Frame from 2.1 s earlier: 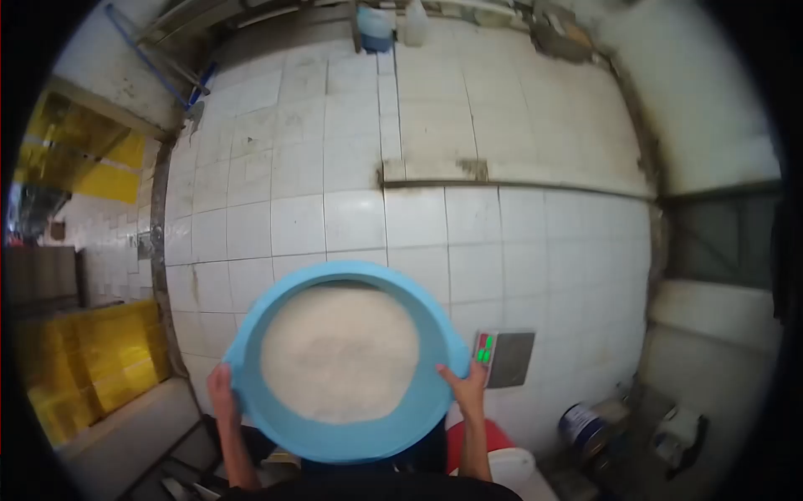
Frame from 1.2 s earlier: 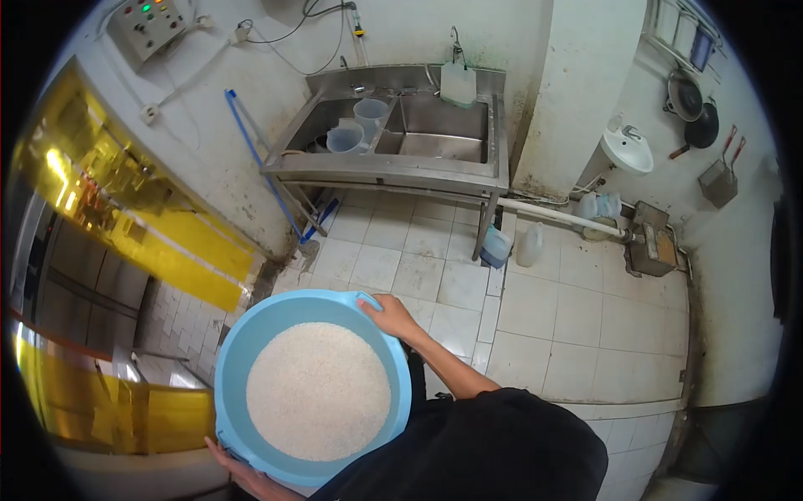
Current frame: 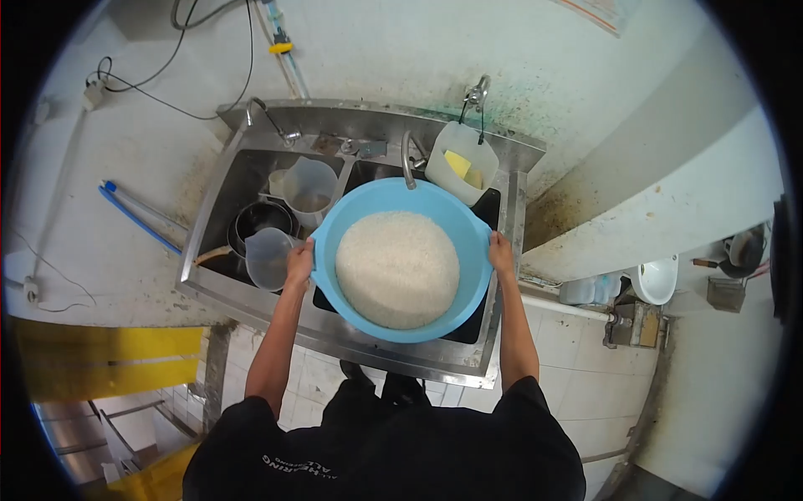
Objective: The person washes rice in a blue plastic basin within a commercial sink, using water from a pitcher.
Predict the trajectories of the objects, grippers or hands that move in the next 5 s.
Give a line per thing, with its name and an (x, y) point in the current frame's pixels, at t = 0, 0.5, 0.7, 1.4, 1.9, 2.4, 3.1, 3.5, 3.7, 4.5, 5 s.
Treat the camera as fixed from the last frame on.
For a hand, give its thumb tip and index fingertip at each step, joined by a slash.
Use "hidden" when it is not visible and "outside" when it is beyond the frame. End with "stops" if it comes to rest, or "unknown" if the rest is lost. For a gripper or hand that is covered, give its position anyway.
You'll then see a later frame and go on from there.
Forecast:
left hand: (310, 238)/(320, 246) (349, 261)/(343, 271) (355, 264)/(350, 274) (371, 258)/(362, 232) (358, 253)/(359, 230) (358, 250)/(363, 228) stops
right hand: (488, 233)/(487, 232) (461, 244)/(473, 238) (463, 244)/(479, 236) (409, 170)/(409, 154) (399, 194)/(401, 178) (436, 282)/(438, 279) (438, 290)/(441, 296) stops

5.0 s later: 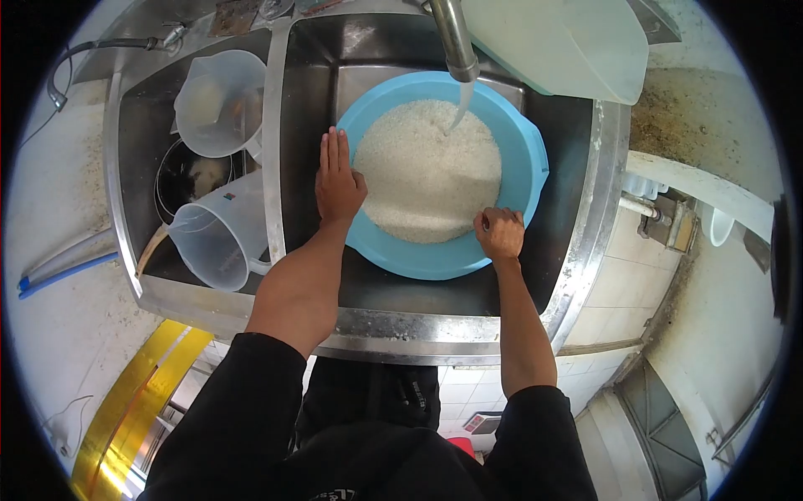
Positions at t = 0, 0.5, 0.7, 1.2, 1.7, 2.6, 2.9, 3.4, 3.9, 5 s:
clear plastic pitcher: (222, 235) (222, 235) (222, 235) (222, 235) (222, 235) (222, 235) (222, 235) (222, 235) (222, 235) (240, 214)
left hand: (348, 171)/(341, 132) (346, 174)/(340, 134) (348, 173)/(338, 134) (347, 173)/(338, 134) (347, 172)/(340, 132) (347, 171)/(336, 131) (358, 171)/(341, 136) (166, 13)/(156, 14) (222, 33)/(210, 36) (188, 245)/(182, 235)
right hand: (483, 215)/(488, 225) (484, 216)/(488, 222) (483, 214)/(488, 221) (484, 213)/(487, 220) (483, 212)/(488, 220) (483, 211)/(488, 219) (484, 213)/(489, 221) (485, 210)/(490, 217) (483, 210)/(489, 216) (321, 320)/(323, 306)

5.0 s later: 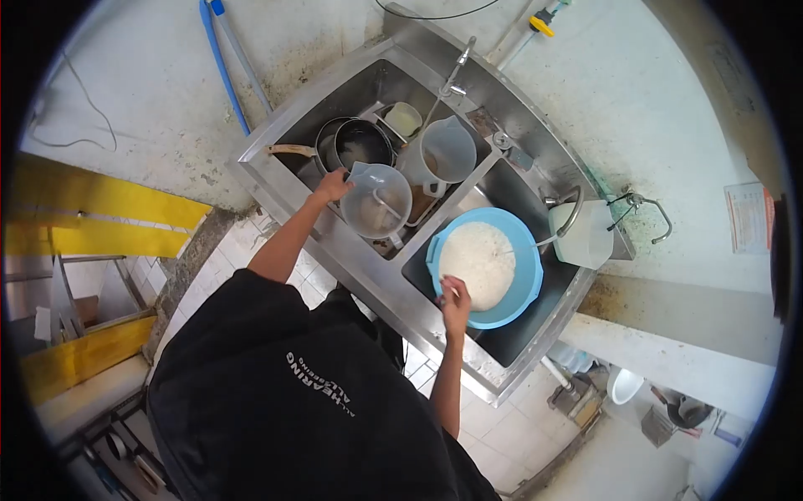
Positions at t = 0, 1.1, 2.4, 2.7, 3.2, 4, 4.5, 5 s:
clear plastic pitcher: (376, 202) (390, 193) (375, 204) stops
left hand: (351, 183)/(342, 172) (367, 169)/(361, 173) (356, 187)/(346, 186) (416, 85)/(411, 92) (475, 49)/(467, 68) (473, 57)/(465, 58) (476, 109)/(473, 122) (420, 341)/(402, 341)
right hand: (446, 283)/(445, 279) (417, 196)/(426, 205) (404, 207)/(417, 203) (413, 237)/(417, 238) (418, 375)/(417, 375) (390, 388)/(384, 388) (397, 391)/(392, 391) (434, 384)/(428, 381)

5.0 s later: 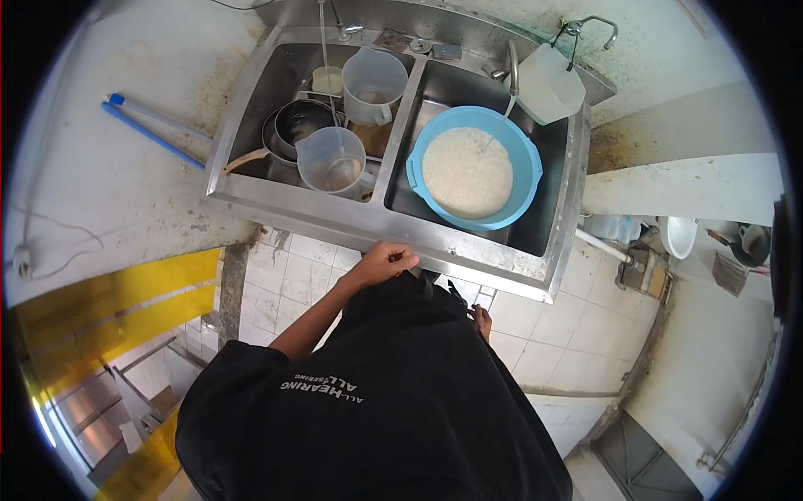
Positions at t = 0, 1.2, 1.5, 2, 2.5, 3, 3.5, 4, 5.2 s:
left hand: (417, 259)/(401, 267) (377, 287)/(376, 293) (407, 252)/(406, 263) (433, 168)/(411, 147) (424, 163)/(411, 145) stops
right hand: (478, 304)/(473, 304) (487, 305)/(483, 309) (501, 306)/(500, 322) (512, 194)/(513, 193) (477, 146)/(483, 139) (480, 158)/(480, 147) (454, 156)/(463, 140) (472, 157)/(481, 146) (442, 145)/(446, 134)

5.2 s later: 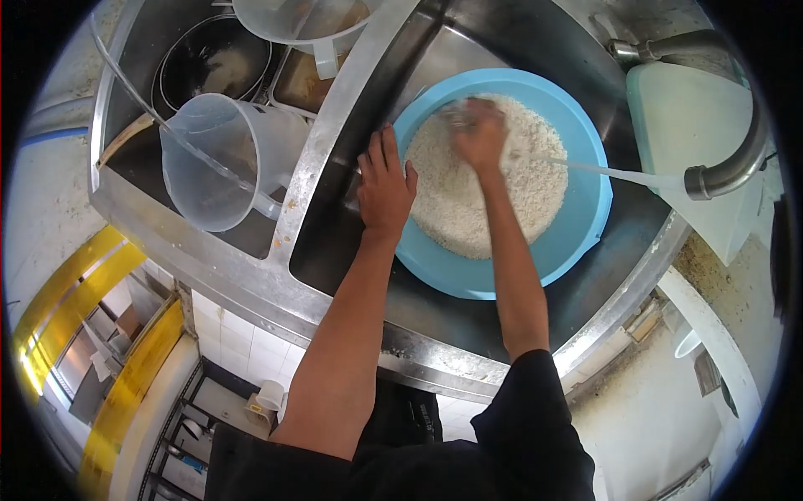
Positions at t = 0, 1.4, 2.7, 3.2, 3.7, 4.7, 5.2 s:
right hand: (455, 121)/(468, 102) (505, 163)/(523, 143) (488, 158)/(498, 143) (491, 167)/(507, 153) (515, 149)/(530, 147) (546, 171)/(551, 170) (556, 168)/(565, 173)

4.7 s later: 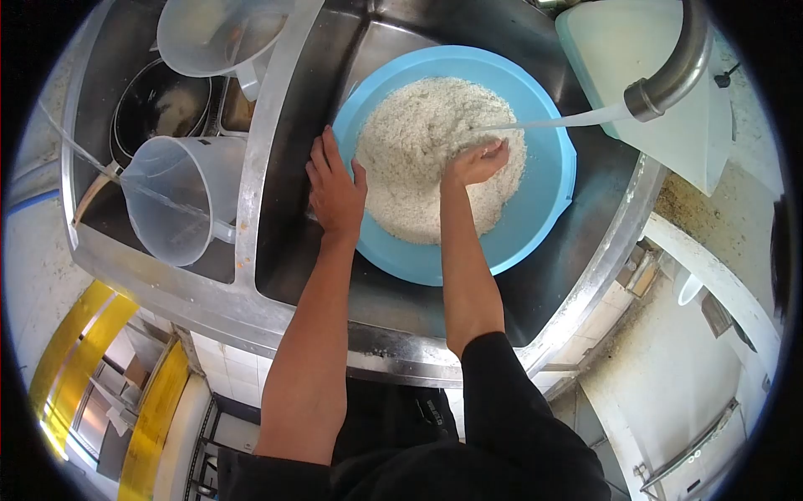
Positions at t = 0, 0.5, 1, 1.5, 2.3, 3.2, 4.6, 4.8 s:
right hand: (499, 142)/(506, 141) (509, 136)/(521, 140) (500, 133)/(515, 133) (490, 139)/(506, 138) (417, 174)/(428, 143) (383, 210)/(372, 195) (456, 162)/(469, 131) (475, 155)/(475, 141)

